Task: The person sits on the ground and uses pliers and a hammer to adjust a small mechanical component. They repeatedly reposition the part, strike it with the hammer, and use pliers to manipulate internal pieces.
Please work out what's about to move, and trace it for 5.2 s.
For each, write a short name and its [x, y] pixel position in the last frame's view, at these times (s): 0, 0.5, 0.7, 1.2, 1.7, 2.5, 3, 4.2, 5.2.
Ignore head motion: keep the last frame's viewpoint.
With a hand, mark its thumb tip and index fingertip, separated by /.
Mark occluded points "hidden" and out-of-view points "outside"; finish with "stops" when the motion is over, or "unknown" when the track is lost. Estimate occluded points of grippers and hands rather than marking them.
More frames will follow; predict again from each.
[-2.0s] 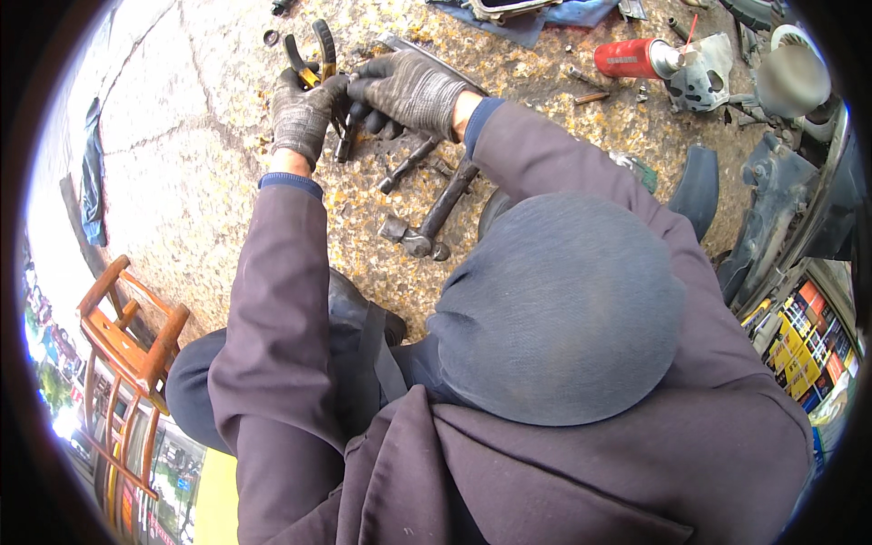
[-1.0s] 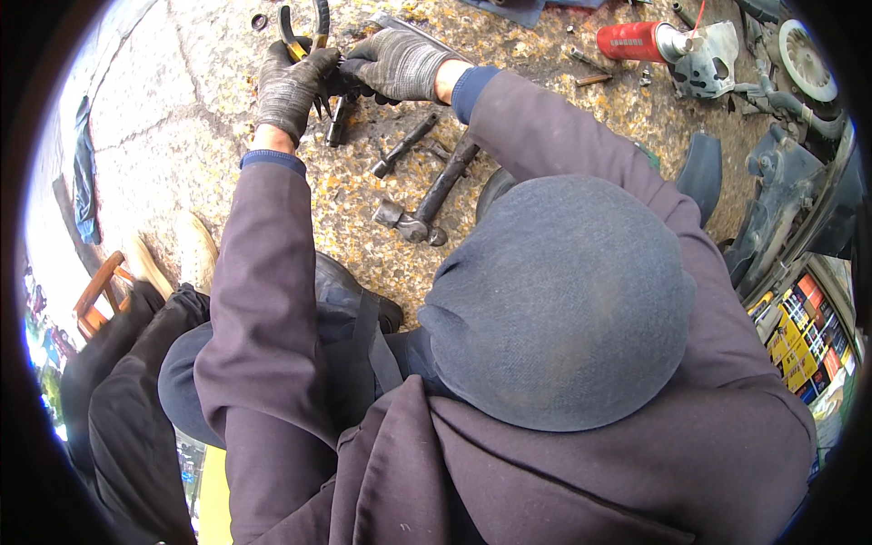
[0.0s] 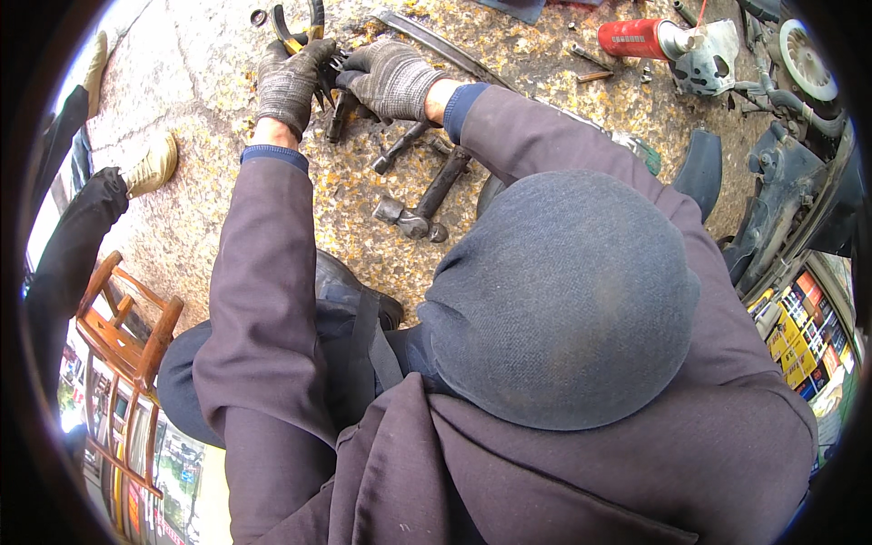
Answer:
yellow and black handled pliers: [302, 44] [323, 41] [335, 45] [346, 55] [341, 57] [359, 61] [359, 61] [366, 57] [364, 50]
small black rocker arm assembly: [335, 71] [340, 84] [349, 94] hidden hidden [339, 83] [340, 85] hidden hidden
long flat metal pry bar: [447, 50] [447, 50] [447, 50] [447, 50] [447, 50] [447, 50] [447, 50] [447, 50] [386, 29]
left hand: [329, 44]/[316, 42] [346, 49]/[323, 33] [358, 58]/[328, 27] [355, 73]/[331, 28] [354, 75]/[329, 36] [357, 91]/[341, 49] [356, 88]/[347, 50] [363, 83]/[343, 57] [365, 72]/[337, 51]
right hand: [334, 83]/[343, 78] [341, 92]/[357, 81] [347, 109]/[357, 96] [347, 114]/[359, 104] [353, 101]/[360, 89] [375, 79]/[377, 44] [366, 63]/[374, 17] [468, 32]/[481, 11] [469, 84]/[474, 65]

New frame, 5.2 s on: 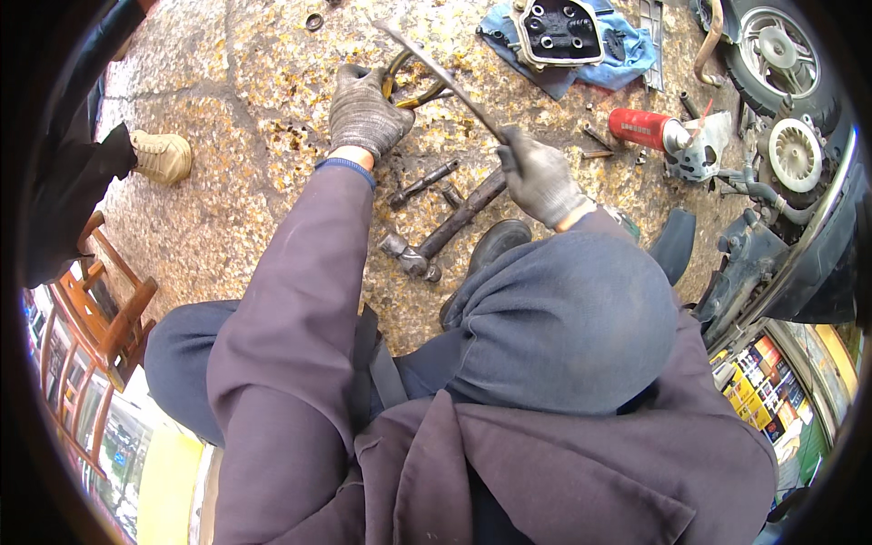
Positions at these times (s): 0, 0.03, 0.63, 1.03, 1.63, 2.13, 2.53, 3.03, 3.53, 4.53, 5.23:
yellow and black handled pliers: [406, 87] [407, 87] [402, 91] [397, 91] [394, 88] [393, 89] [389, 87] [391, 89] [354, 88] [393, 99] [412, 126]
small black rocker arm assembly: hidden hidden hidden hidden hidden hidden hidden hidden [373, 120] hidden [390, 108]
long flat metal pry bar: [456, 89] [455, 91] [439, 26] [431, 48] outside [520, 13] [463, 27] [497, 87] [484, 90] stops
left hand: [402, 109]/[380, 80] [400, 110]/[377, 82] [399, 115]/[372, 88] [396, 120]/[367, 81] [392, 115]/[359, 72] [389, 116]/[360, 73] [387, 115]/[357, 72] [388, 114]/[359, 69] [370, 113]/[349, 81] [402, 123]/[384, 70] [396, 136]/[380, 82]
right hand: [498, 148]/[505, 131] [493, 147]/[500, 134] [495, 121]/[495, 114] [476, 118]/[487, 121] [502, 95]/[497, 96] [510, 88]/[498, 93] [478, 94]/[475, 101] [498, 134]/[512, 124] [405, 125]/[386, 102] [413, 102]/[377, 61] [439, 146]/[430, 120]

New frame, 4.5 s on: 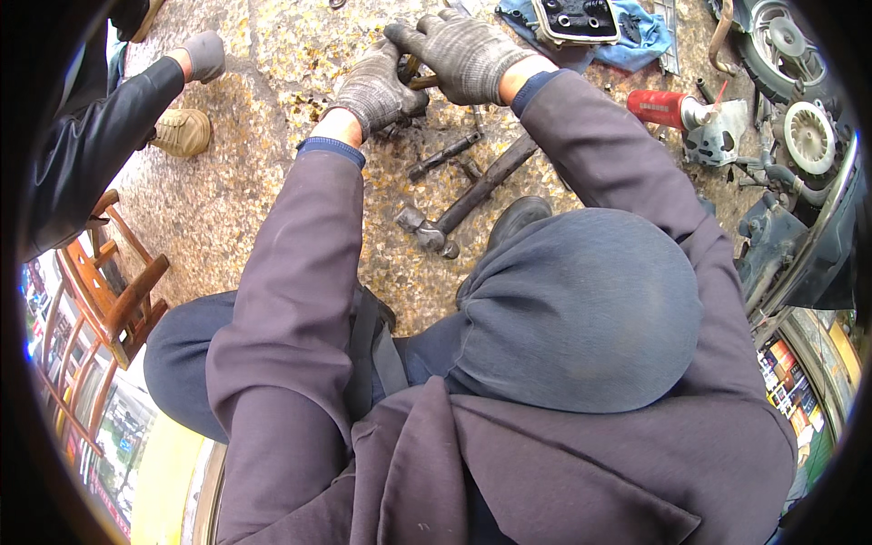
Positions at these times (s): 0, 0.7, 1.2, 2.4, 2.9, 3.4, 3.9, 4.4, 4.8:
yellow and black handled pliers: [414, 72] [432, 100] [438, 97] [505, 78] [492, 78] [474, 76] [465, 80] [472, 78] [479, 76]
small black rocker arm assembly: hidden [410, 82] [413, 84] [413, 86] [426, 82] [399, 70] stops
left hand: [423, 96]/[405, 46] [417, 110]/[402, 57] [412, 115]/[396, 58] [392, 82]/[389, 73] [389, 66]/[395, 61] [371, 73]/[370, 60] [370, 74]/[370, 62] [379, 77]/[358, 55] [364, 73]/[366, 66]
right hand: [433, 74]/[399, 34] [460, 119]/[450, 94] [478, 111]/[459, 83] [524, 106]/[501, 96] [502, 108]/[482, 97] [482, 112]/[468, 105] [471, 117]/[464, 111] [472, 117]/[464, 104] [482, 108]/[472, 103]

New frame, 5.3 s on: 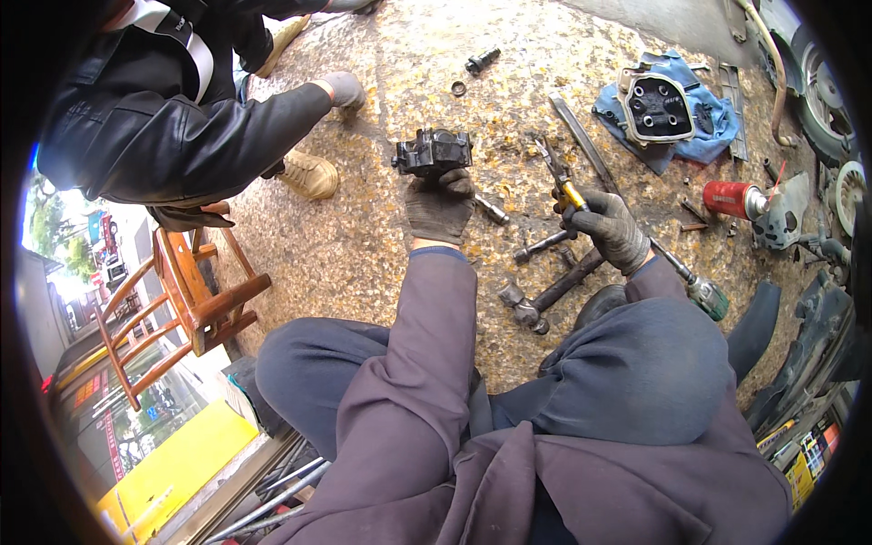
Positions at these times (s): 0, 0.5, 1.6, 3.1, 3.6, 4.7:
yellow and black handled pliers: [561, 180] [566, 178] [612, 172] [595, 160] [620, 177] [587, 146]
small black rocker arm assembly: [433, 153] [492, 144] [516, 180] [523, 173] stops
long flat metal pry bar: [589, 150] [589, 150] [589, 150] [540, 152] [568, 239] [568, 239]
thin L-shaped metal wrench: [577, 190] [577, 190] [577, 190] [577, 190] [573, 195] [549, 180]
left hand: [421, 172]/[435, 153] [462, 155]/[459, 148] [511, 178]/[512, 179] [539, 188]/[532, 189] [582, 231]/[562, 222] [532, 202]/[526, 189]
right hand: [572, 217]/[558, 209] [573, 213]/[564, 207] [619, 196]/[619, 183] [583, 193]/[581, 187] [606, 207]/[606, 204] [584, 182]/[587, 162]

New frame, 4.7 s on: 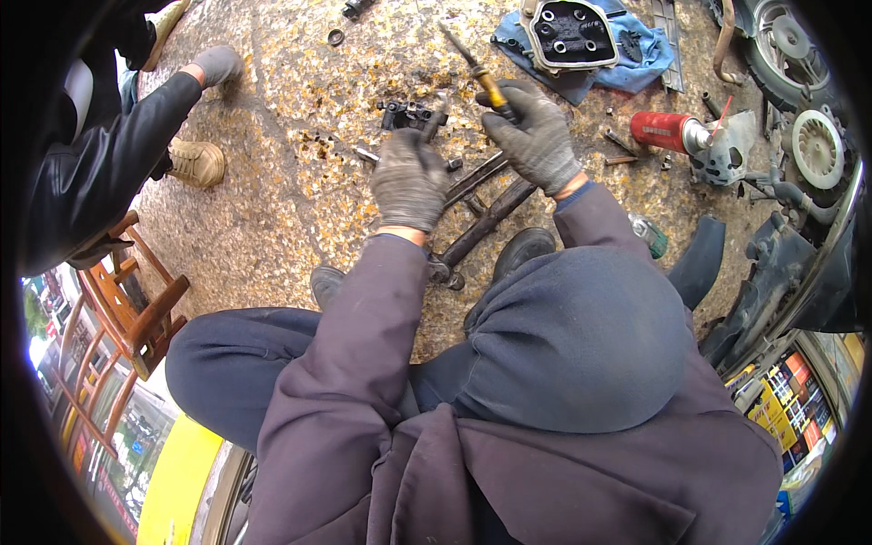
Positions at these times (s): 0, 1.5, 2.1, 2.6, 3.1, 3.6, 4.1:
yellow and black handled pliers: [484, 79] [429, 97] [495, 93] [490, 89] [427, 98] [415, 102] [411, 103]
dark socket extension rod: [452, 166] [452, 166] [452, 166] [441, 173] [405, 129] stops
thin L-shaped metal wrench: [433, 123] [403, 126] [415, 115] hidden hidden hidden hidden
left hand: [424, 149]/[416, 136] [409, 131]/[376, 120] [416, 141]/[410, 138] [420, 189]/[412, 167] [414, 143]/[393, 136] [412, 133]/[379, 129] [416, 134]/[386, 127]
right hand: [482, 119]/[485, 97] [471, 125]/[454, 88] [504, 127]/[504, 98] [498, 130]/[500, 99] [458, 140]/[448, 96] [464, 124]/[439, 90] [458, 117]/[436, 88]

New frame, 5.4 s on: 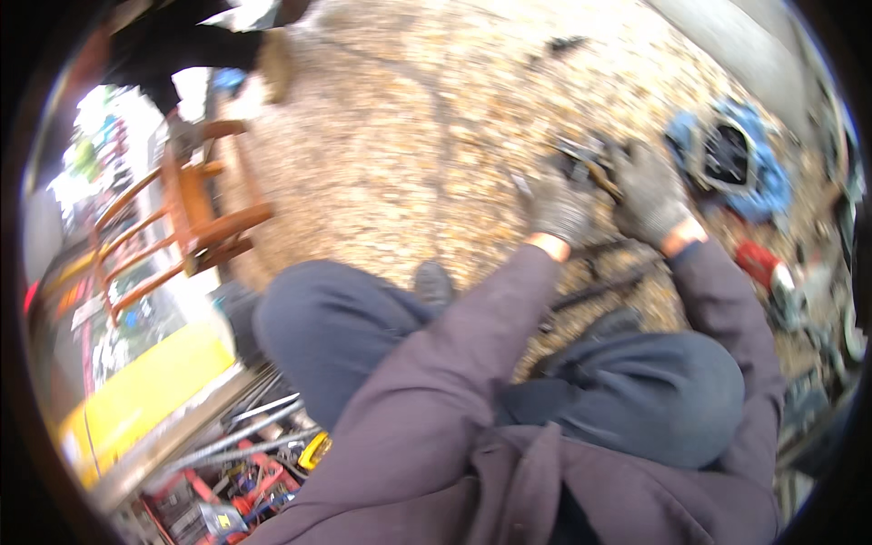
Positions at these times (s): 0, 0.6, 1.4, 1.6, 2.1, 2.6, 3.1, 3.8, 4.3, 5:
yellow and black handled pliers: [589, 161] [591, 165] [585, 168] [584, 169] [593, 172] [600, 168] [581, 132] [566, 112] [575, 113] [575, 116]
small black rocker arm assembly: [572, 163] [572, 163] [572, 163] [572, 163] [584, 177] hidden hidden hidden hidden hidden
long flat metal pry bar: [602, 248] [602, 248] [602, 248] [602, 248] [602, 248] [602, 248] [602, 248] [684, 133] [616, 122] [661, 116]
dark socket extension rod: hidden hidden [568, 178] [570, 179] [566, 201] [562, 224] [563, 207] [556, 186] stops
left hand: [588, 174]/[570, 166] [584, 176]/[569, 165] [579, 182]/[548, 163] [577, 187]/[531, 141] [590, 189]/[584, 139] [594, 184]/[580, 143] [583, 157]/[558, 119] [569, 137]/[541, 106] [572, 142]/[544, 109] [571, 140]/[540, 102]
right hand: [623, 200]/[612, 146] [622, 198]/[615, 145] [617, 192]/[606, 145] [616, 191]/[605, 144] [616, 184]/[609, 130] [621, 179]/[616, 121] [629, 241]/[622, 234] [685, 203]/[669, 209] [632, 160]/[636, 170] [656, 154]/[650, 163]

